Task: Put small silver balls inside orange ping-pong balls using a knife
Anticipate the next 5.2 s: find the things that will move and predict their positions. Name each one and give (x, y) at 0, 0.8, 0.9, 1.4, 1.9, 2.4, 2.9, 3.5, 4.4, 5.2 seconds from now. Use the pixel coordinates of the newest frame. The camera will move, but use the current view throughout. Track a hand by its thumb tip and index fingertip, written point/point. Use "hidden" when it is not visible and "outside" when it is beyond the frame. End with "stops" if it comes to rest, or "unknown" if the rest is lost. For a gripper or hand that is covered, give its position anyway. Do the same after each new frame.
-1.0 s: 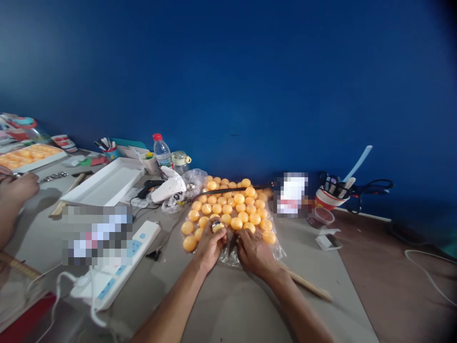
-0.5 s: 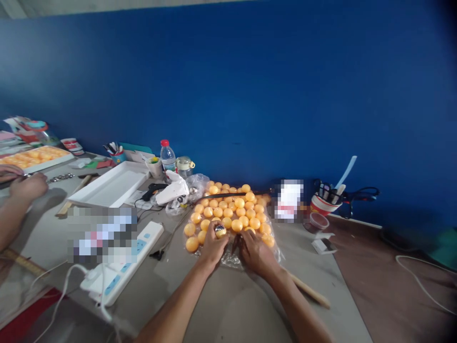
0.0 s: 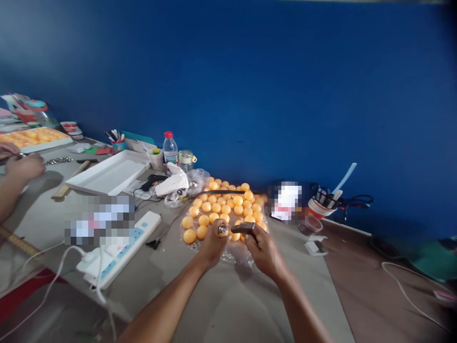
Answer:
right hand: (248, 235)/(236, 226) (248, 234)/(237, 224) (242, 236)/(233, 228) (245, 236)/(236, 229) (246, 234)/(238, 233) (243, 234)/(236, 230) (244, 234)/(239, 232) (242, 235)/(238, 235) (247, 233)/(241, 227) (240, 236)/(237, 236)

